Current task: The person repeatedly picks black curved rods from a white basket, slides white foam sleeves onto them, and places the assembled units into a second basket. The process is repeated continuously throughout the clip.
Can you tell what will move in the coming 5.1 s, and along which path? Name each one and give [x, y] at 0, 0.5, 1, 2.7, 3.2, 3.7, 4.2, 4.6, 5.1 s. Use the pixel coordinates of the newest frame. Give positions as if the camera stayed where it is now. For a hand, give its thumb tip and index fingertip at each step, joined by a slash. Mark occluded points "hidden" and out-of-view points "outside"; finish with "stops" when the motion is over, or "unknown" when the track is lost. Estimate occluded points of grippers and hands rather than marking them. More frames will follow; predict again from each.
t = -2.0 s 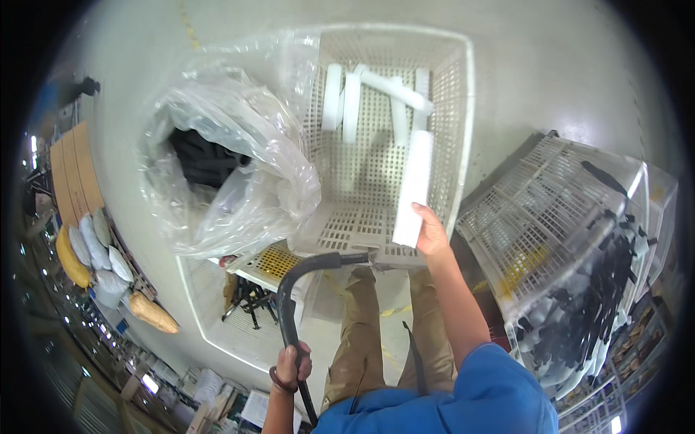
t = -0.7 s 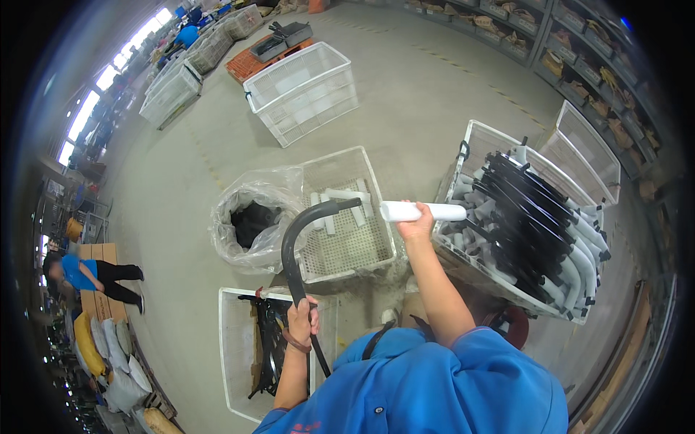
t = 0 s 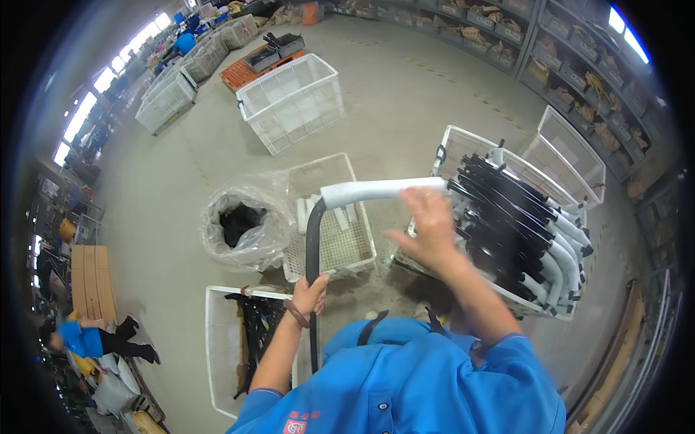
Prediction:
black curved rod with grip: [313, 261] [385, 283] [380, 293] [511, 209] hidden hidden hidden hidden hidden
white foam sleeve: [382, 190] [463, 225] [428, 220] [569, 228] hidden hidden hidden hidden hidden
black curved rod: hidden hidden hidden hidden hidden hidden [248, 349] [233, 328] [351, 337]
left hand: [329, 277]/[328, 286] [394, 311]/[387, 313] [400, 315]/[394, 316] [337, 335]/[334, 335] [312, 380]/[313, 379] [414, 416]/[418, 413] [423, 399]/[428, 396] [271, 359]/[256, 354] [348, 355]/[344, 351]
right hand: [396, 230]/[401, 196] [484, 248]/[471, 226] [439, 222]/[438, 210] [547, 229]/[546, 212] [327, 300]/[319, 300] [266, 320]/[263, 321] [262, 329]/[258, 326] [264, 315]/[259, 310] [418, 322]/[421, 307]

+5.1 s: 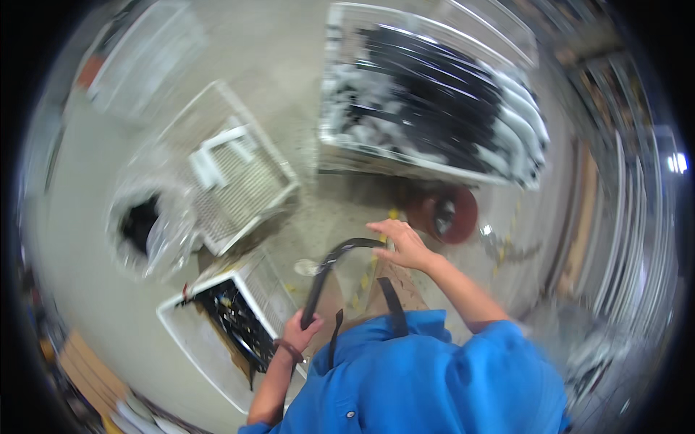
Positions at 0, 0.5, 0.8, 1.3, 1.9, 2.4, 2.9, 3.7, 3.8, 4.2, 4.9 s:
black curved rod: [313, 298] [319, 295] [320, 293] [377, 258] [480, 201] [488, 233] [492, 264] [451, 272] [442, 269] [411, 266] [421, 276]
black foam grip sleeve: hidden hidden hidden [460, 230] [521, 224] [537, 222] [564, 236] [575, 244] [573, 243] [570, 246] [539, 213]
left hand: [320, 322]/[314, 318] [334, 313]/[330, 321] [335, 310]/[330, 317] [388, 273]/[380, 281] [481, 227]/[472, 239] [493, 252]/[482, 262] [495, 286]/[489, 296] [463, 297]/[454, 305] [455, 294]/[445, 303] [426, 293]/[416, 304] [439, 298]/[428, 304]
right hand: [382, 251]/[377, 231] [433, 234]/[430, 227] [415, 231]/[413, 224] [466, 247]/[467, 238] [516, 220]/[522, 209] [531, 220]/[538, 205] [561, 228]/[549, 220] [572, 237]/[548, 234] [570, 235]/[544, 232] [569, 235]/[537, 233] [512, 230]/[500, 209]

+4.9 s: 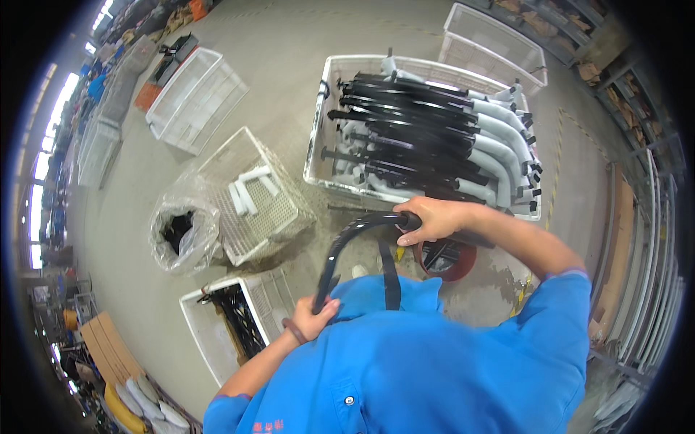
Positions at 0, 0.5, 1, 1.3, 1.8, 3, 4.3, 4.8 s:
black curved rod: [325, 282] [316, 284] [309, 290] [248, 258] [217, 245] [223, 278] [240, 260] [283, 255]
black foam grip sleeve: [447, 231] [333, 208] [303, 252] [245, 210] [216, 210] [228, 276] [230, 253] [273, 251]
white foam sleeve: [254, 174] [254, 174] [254, 174] [254, 174] [254, 174] [244, 205] [221, 194] [288, 184]
left hand: [338, 304]/[333, 309] [337, 299]/[331, 309] [322, 295]/[316, 302] [251, 266]/[250, 268] [223, 242]/[222, 248] [238, 286]/[239, 291] [242, 267]/[238, 275] [274, 272]/[286, 268]
right hand: [399, 246]/[400, 229] [364, 213]/[351, 195] [301, 223]/[294, 220] [245, 234]/[240, 231] [218, 233]/[216, 230] [258, 221]/[259, 216] [247, 193]/[240, 182] [356, 187]/[347, 162]

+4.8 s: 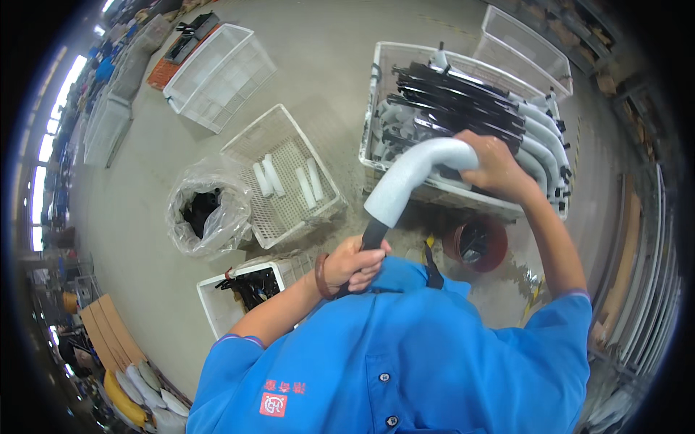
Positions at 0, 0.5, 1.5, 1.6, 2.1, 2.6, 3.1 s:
black curved rod: [374, 235] [363, 246] [476, 79] [473, 84] [449, 87] hidden hidden
white foam sleeve: [421, 157] [413, 168] [551, 94] [550, 104] [534, 107] hidden hidden
left hand: [380, 252]/[388, 249] [375, 248]/[378, 248] [325, 208]/[320, 201] [319, 251]/[316, 247] [333, 299]/[335, 300] [337, 364]/[338, 363] [293, 321]/[294, 322]
right hand: [465, 171]/[456, 145] [414, 165]/[412, 158] [535, 102]/[528, 94] [534, 107]/[529, 101] [483, 101]/[479, 92] [297, 310]/[296, 315] [275, 288]/[275, 289]

